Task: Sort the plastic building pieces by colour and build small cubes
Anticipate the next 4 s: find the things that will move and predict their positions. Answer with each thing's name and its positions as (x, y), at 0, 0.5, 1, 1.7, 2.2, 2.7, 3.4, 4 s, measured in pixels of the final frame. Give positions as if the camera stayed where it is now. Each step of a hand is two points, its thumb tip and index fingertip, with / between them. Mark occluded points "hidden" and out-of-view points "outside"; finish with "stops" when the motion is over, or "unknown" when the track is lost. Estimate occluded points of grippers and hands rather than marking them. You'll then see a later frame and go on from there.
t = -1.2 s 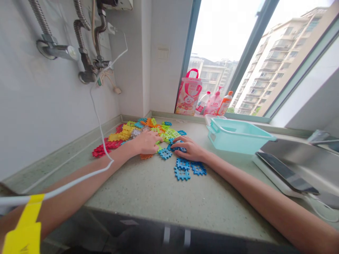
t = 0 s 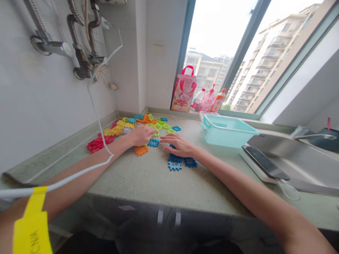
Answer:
small blue building piece: (164, 119) (164, 119) (164, 119) (164, 119) (163, 119) (173, 117) (189, 138) hidden
bunch of blue building pieces: (174, 147) (174, 147) (174, 147) (174, 147) (174, 147) (174, 147) (174, 147) (184, 151)
left hand: (154, 134)/(158, 134) (148, 136)/(154, 134) (160, 139)/(157, 134) (160, 139)/(157, 134) (160, 140)/(157, 135) (159, 139)/(157, 134) (156, 136)/(154, 134) (170, 146)/(171, 142)
right hand: (164, 148)/(159, 143) (177, 135)/(171, 138) (175, 119)/(172, 118) (169, 121)/(167, 120) (166, 122)/(165, 117) (173, 118)/(172, 115) (187, 141)/(186, 137) (188, 149)/(183, 144)

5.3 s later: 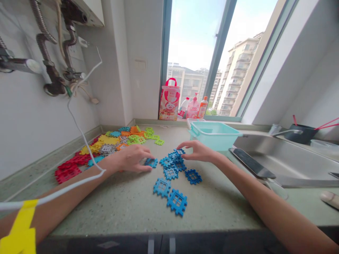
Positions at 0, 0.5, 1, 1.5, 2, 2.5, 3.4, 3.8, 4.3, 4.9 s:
small light blue building piece: (151, 163) (154, 157) (165, 160) (163, 159) (162, 162) stops
bunch of blue building pieces: (174, 161) (173, 161) (176, 161) (175, 161) (175, 161) (175, 156) (174, 154) (173, 157) (174, 159) (177, 156)
left hand: (151, 168)/(155, 162) (155, 163)/(152, 156) (170, 165)/(166, 158) (171, 165)/(167, 158) (168, 169)/(166, 160) (169, 171)/(166, 158) (164, 170)/(164, 160) (163, 170)/(171, 152) (164, 170)/(167, 152) (163, 169)/(162, 161)
right hand: (182, 157)/(177, 150) (180, 162)/(176, 157) (180, 159)/(175, 155) (178, 160)/(175, 156) (178, 165)/(173, 159) (177, 162)/(174, 155) (177, 160)/(174, 154) (177, 165)/(172, 158) (178, 166)/(173, 160) (180, 162)/(176, 155)

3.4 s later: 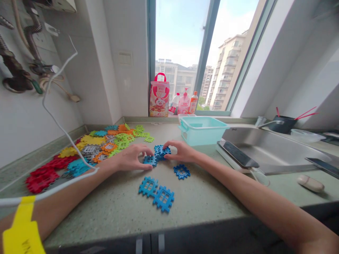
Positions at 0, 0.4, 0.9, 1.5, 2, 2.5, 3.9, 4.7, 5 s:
light blue square building piece: (148, 187) (148, 187) (148, 187) (148, 187) (148, 187) (148, 187) (149, 181) (156, 153) (155, 155)
dark blue round building piece: (182, 171) (182, 171) (182, 171) (182, 171) (182, 171) (182, 171) (178, 172) (165, 146) (166, 152)
small light blue building piece: (150, 160) (149, 161) (149, 161) (149, 161) (147, 158) (148, 149) hidden hidden hidden
left hand: (152, 168)/(152, 158) (151, 168)/(159, 149) (152, 168)/(155, 149) (150, 168)/(150, 159) (148, 164)/(149, 154) (152, 154)/(150, 142) (139, 187)/(146, 172) (157, 158)/(154, 147) (157, 166)/(156, 147)
right hand: (165, 157)/(163, 151) (165, 162)/(160, 155) (166, 163)/(161, 157) (169, 159)/(165, 152) (168, 159)/(165, 152) (168, 157)/(166, 151) (182, 180)/(175, 169) (165, 153)/(164, 144) (159, 158)/(159, 151)

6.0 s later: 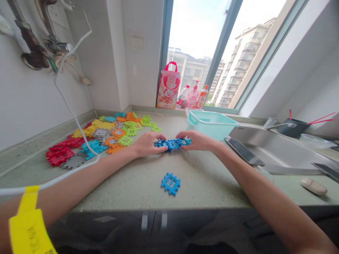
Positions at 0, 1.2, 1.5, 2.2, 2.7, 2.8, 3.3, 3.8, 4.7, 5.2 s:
bunch of blue building pieces: (172, 144) (166, 146) (166, 145) (166, 145) (168, 146) (167, 147) (167, 146) (166, 145) (210, 116) (211, 119)
small teal-blue building piece: (186, 141) (189, 141) (190, 142) (215, 109) (209, 129) (208, 132) hidden hidden hidden hidden
left hand: (167, 150)/(167, 141) (162, 149)/(161, 141) (161, 149)/(160, 142) (160, 150)/(160, 143) (163, 152)/(159, 148) (163, 153)/(158, 149) (162, 153)/(159, 148) (161, 150)/(158, 146) (164, 150)/(166, 138) (169, 160)/(175, 147)
right hand: (182, 147)/(176, 140) (183, 145)/(176, 138) (195, 147)/(184, 140) (215, 112)/(216, 107) (208, 120)/(211, 124) (208, 120)/(212, 128) (169, 151)/(163, 141) (165, 153)/(161, 144) (210, 118)/(211, 114) (210, 120)/(208, 119)

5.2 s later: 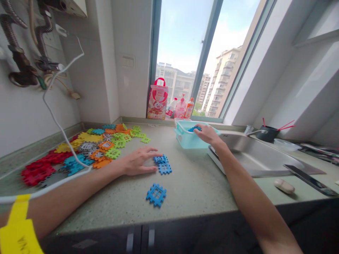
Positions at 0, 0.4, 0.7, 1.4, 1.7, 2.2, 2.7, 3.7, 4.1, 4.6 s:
bunch of blue building pieces: (195, 129) (194, 145) stops
blue lattice building piece: (165, 169) (167, 167) (166, 167) (163, 166) (161, 166) (160, 168) (157, 164) (155, 151) (181, 120) hidden
blue toothed building piece: (160, 159) (162, 160) (161, 160) (163, 159) (163, 157) (162, 158) (170, 154) (188, 122) hidden hidden
left hand: (157, 170)/(163, 157) (168, 177)/(170, 155) (166, 175)/(167, 154) (159, 165)/(162, 157) (158, 172)/(163, 164) (157, 173)/(162, 166) (154, 170)/(156, 161) (153, 157)/(156, 150) (182, 125)/(179, 122) (196, 128)/(184, 127)
right hand: (195, 130)/(193, 128) (195, 129)/(194, 132) (176, 141)/(171, 139) (169, 162)/(165, 157) (168, 162)/(168, 160) (167, 162)/(160, 160) (173, 158)/(169, 154) (189, 126)/(186, 121) (198, 122)/(197, 121) (202, 120)/(200, 120)

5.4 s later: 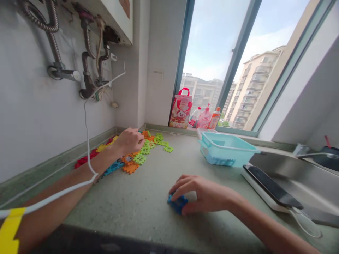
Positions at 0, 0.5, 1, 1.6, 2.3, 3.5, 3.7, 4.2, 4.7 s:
blue square building piece: (177, 202) (194, 160) (227, 134) hidden hidden hidden hidden hidden hidden
lime green building piece: hidden hidden hidden hidden (172, 161) (186, 158) (178, 159) (174, 166) (176, 165)
lime green round building piece: hidden hidden hidden hidden (174, 173) (174, 173) (174, 173) (174, 173) (180, 183)
lime green toothed building piece: (140, 159) (140, 159) (140, 159) (140, 159) (140, 159) (160, 165) (163, 165) (165, 167) hidden
left hand: (143, 141)/(140, 146) (132, 139)/(133, 140) unknown
right hand: (184, 222)/(171, 205) (196, 164)/(190, 158) (228, 136)/(229, 136) (197, 157)/(193, 155) (186, 171)/(181, 161) (187, 163)/(184, 158) (180, 164)/(178, 159) (179, 167)/(175, 167) (179, 171)/(175, 166)

